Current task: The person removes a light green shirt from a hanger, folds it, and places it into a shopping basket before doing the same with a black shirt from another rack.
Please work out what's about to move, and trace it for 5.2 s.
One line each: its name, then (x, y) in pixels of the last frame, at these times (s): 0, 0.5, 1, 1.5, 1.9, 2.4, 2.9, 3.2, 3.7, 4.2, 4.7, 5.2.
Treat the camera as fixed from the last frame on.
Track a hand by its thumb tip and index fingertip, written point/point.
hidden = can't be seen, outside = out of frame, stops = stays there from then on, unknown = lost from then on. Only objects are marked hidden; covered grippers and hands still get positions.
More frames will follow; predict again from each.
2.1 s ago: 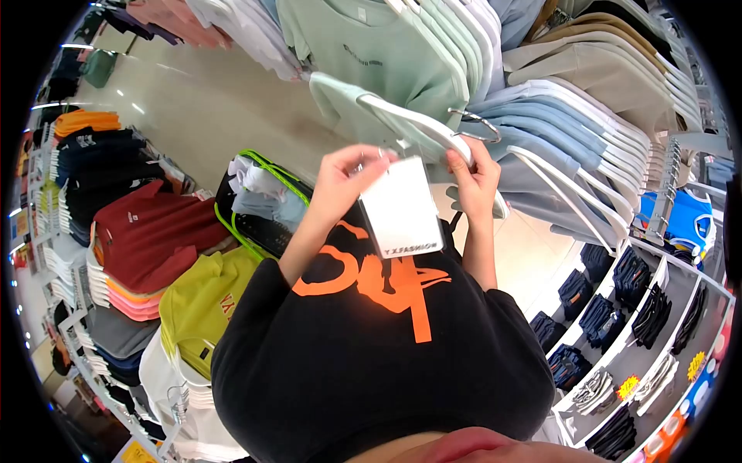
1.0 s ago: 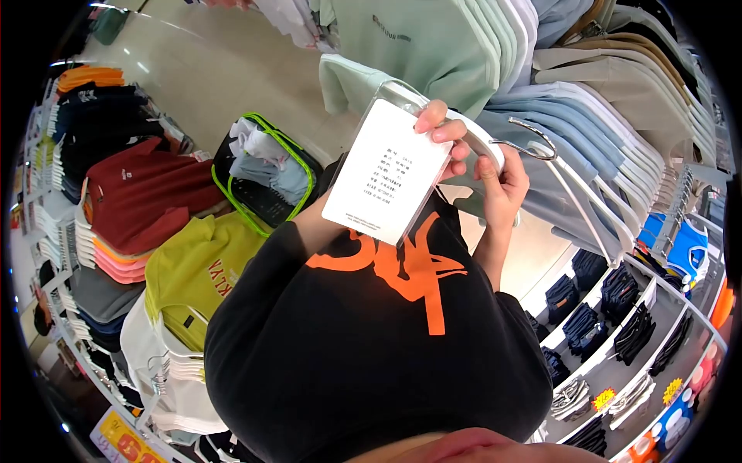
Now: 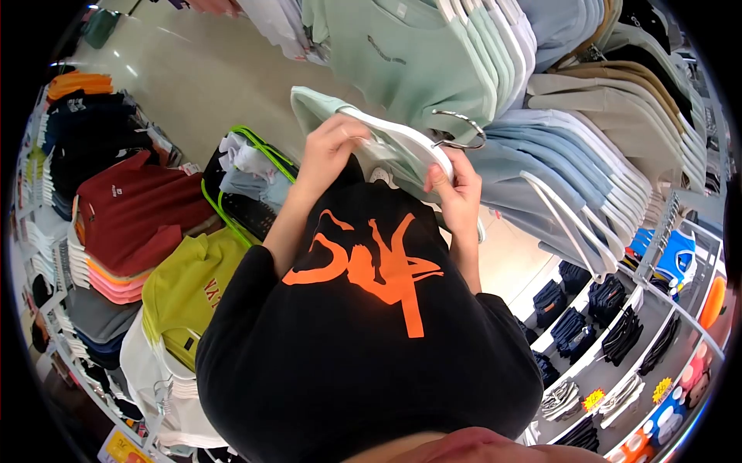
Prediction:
light green T-shirt: (373, 141) (319, 74) (290, 33) (298, 13) (299, 16) (301, 45) (299, 69) (293, 67) (260, 42) (233, 32) (211, 56) (226, 93)
white plastic hanger: (412, 145) (365, 79) (357, 39) outside (351, 5) (334, 47) (356, 6) (370, 8) outside stops
left hand: (358, 141)/(363, 136) (305, 66)/(305, 52) (281, 3)/outside outside outside (269, 17)/(283, 19) (293, 70)/(299, 73) (288, 79)/(289, 73) (253, 38)/(244, 28) (207, 16)/(196, 12) (136, 40)/(134, 45) (122, 90)/(116, 103)
right hand: (430, 164)/(430, 154) (361, 65)/(363, 63) (332, 27)/(343, 25) outside outside (341, 46)/(347, 43) outside outside (275, 48)/(285, 23) (237, 80)/(233, 63) (286, 17)/(277, 15) outside

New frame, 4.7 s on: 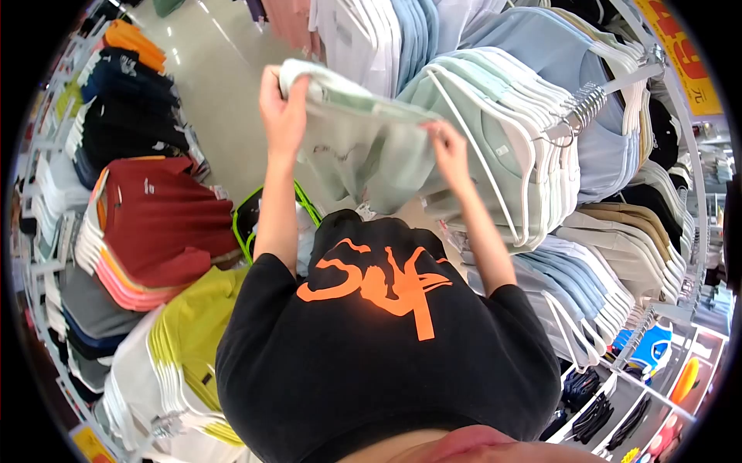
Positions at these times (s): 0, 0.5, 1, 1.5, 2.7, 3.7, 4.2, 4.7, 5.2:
light green T-shirt: (362, 139) (380, 193) (395, 232) (363, 277) (319, 235) (237, 222) (239, 227) (253, 226) (263, 229)
left hand: (303, 75)/(297, 78) (270, 125)/(250, 132) (400, 212)/(399, 199) (414, 286)/(402, 265) (285, 229)/(303, 223) (235, 231)/(225, 238) (306, 249)/(304, 249) (256, 219)/(250, 220) (250, 209)/(249, 210)
right hand: (432, 133)/(424, 126) (457, 109)/(458, 99) (425, 194)/(426, 172) (395, 279)/(392, 242) (325, 220)/(321, 228) (241, 206)/(248, 207) (276, 180)/(266, 173) (261, 214)/(253, 214) (260, 195)/(253, 192)

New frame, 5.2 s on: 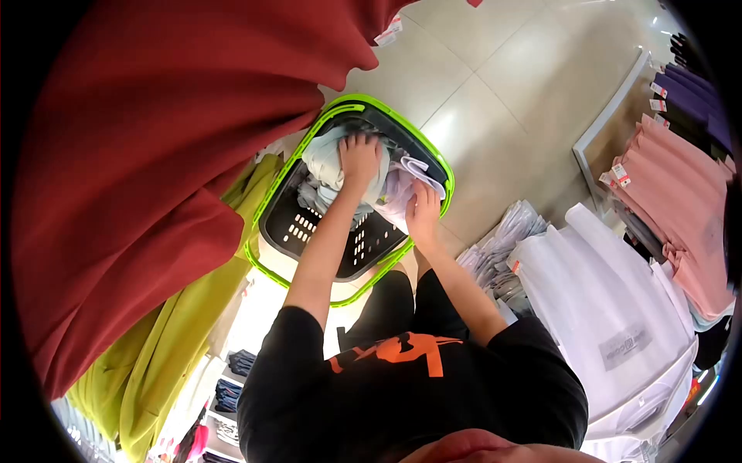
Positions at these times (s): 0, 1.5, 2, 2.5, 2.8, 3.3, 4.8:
light green T-shirt: (344, 160) (336, 131) (336, 131) (336, 131) hidden hidden hidden
left hand: (378, 150)/(374, 140) (391, 298)/(387, 291) (558, 305)/(559, 290) (461, 209)/(447, 204) (571, 92)/(555, 86) (627, 94)/(616, 92) unknown
right hand: (415, 195)/(419, 179) (487, 345)/(486, 337) (540, 332)/(537, 322) (567, 317)/(563, 311) (577, 267)/(576, 263) (655, 199)/(649, 194) unknown

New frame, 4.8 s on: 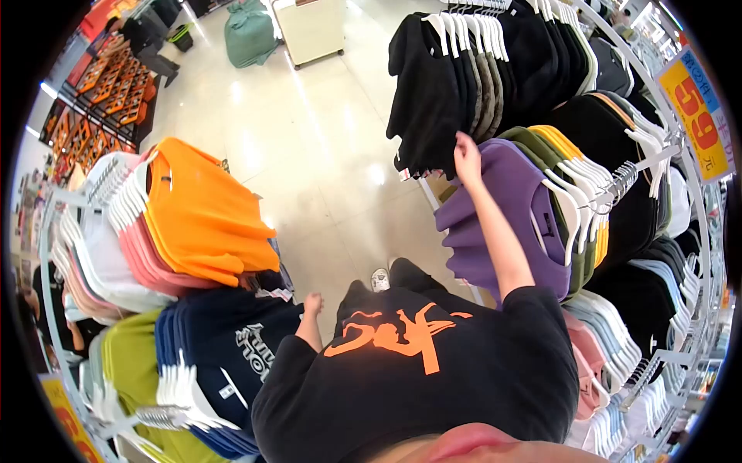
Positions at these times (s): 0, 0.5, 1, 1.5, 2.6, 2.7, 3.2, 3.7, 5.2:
black T-shirt: (423, 98) (423, 98) (427, 104) (428, 110) (413, 133) (414, 132) (418, 131) (417, 130) (422, 138)
white broad-shouldered hanger: (438, 31) (438, 31) (438, 28) (437, 28) (431, 28) (431, 25) (427, 19) (424, 17) (431, 30)
left hand: (320, 293)/(321, 293) (366, 130)/(368, 126) (410, 23)/(412, 7) (421, 16)/(415, 15) (400, 29)/(416, 20) (402, 27)/(417, 19) (401, 25)/(415, 17) (400, 22)/(412, 16) (404, 32)/(406, 30)
right hand: (459, 147)/(459, 134) (441, 62)/(452, 46) (448, 54)/(449, 53) (452, 60)/(454, 55) (424, 68)/(441, 71) (431, 70)/(446, 73) (430, 58)/(440, 62) (421, 54)/(430, 59) (418, 36)/(417, 38)

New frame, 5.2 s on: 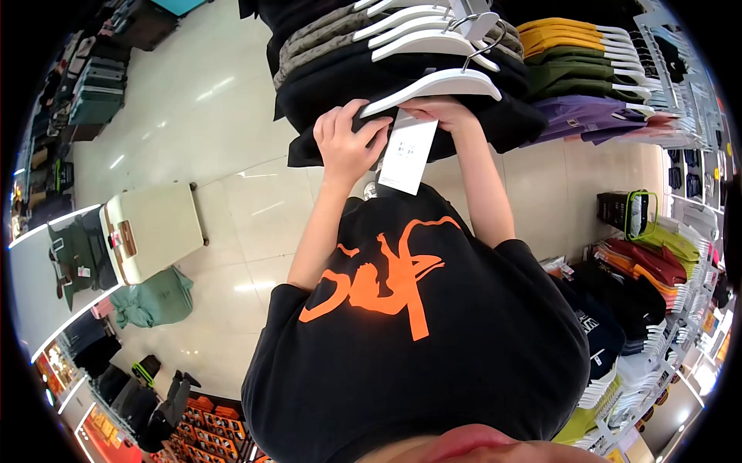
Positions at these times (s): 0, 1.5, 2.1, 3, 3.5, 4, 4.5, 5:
black T-shirt: (435, 133) (440, 109) (451, 107) (429, 110) (417, 119) (428, 113) stops
white broad-shouldered hanger: (435, 83) (429, 83) (428, 81) (426, 88) (421, 92) (431, 83) stops
left hand: (383, 127)/(385, 122) (377, 83)/(371, 90) (380, 81)/(377, 87) (448, 149)/(416, 97) (435, 133)/(413, 99) (396, 122)/(433, 108) (403, 124)/(428, 108) (386, 112)/(413, 101)
right hand: (397, 102)/(408, 109) (428, 76)/(417, 59) (437, 62)/(426, 48) (429, 68)/(414, 60) (406, 95)/(402, 89) (409, 95)/(397, 93) (396, 94)/(394, 101) (395, 100)/(394, 103)

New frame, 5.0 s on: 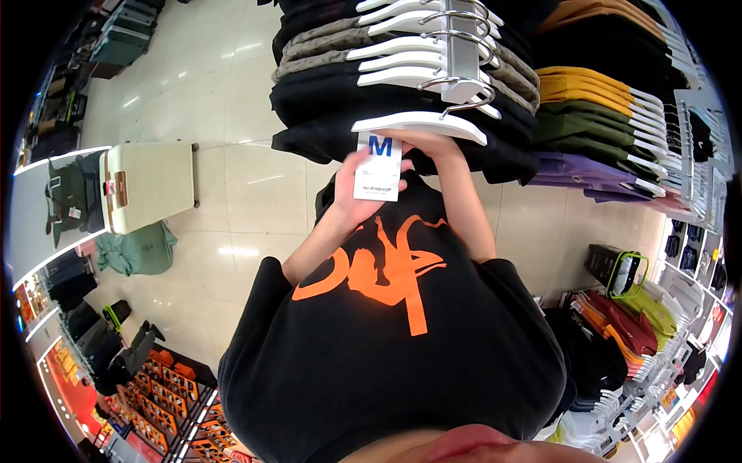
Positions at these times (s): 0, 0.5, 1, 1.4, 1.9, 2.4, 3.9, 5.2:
black T-shirt: (408, 153) (393, 159) (379, 185) (357, 194) (360, 212) (374, 190) (450, 249) (468, 349)
white broad-shouldered hanger: (420, 123) (424, 125) (427, 130) (430, 116) (432, 112) (432, 112) (432, 112) hidden
left hand: (361, 147)/(395, 138) (352, 136)/(385, 127) (328, 168)/(369, 155) (305, 189)/(345, 165) (304, 206)/(340, 181) (328, 214)/(352, 178) (461, 333)/(457, 323) (459, 384)/(470, 377)
right hand: (377, 134)/(378, 133) (436, 121)/(435, 113) (450, 143)/(450, 133) (435, 154)/(448, 141) (436, 255)/(469, 254) (456, 220)/(460, 214) (435, 338)/(447, 314) (471, 386)/(467, 364)

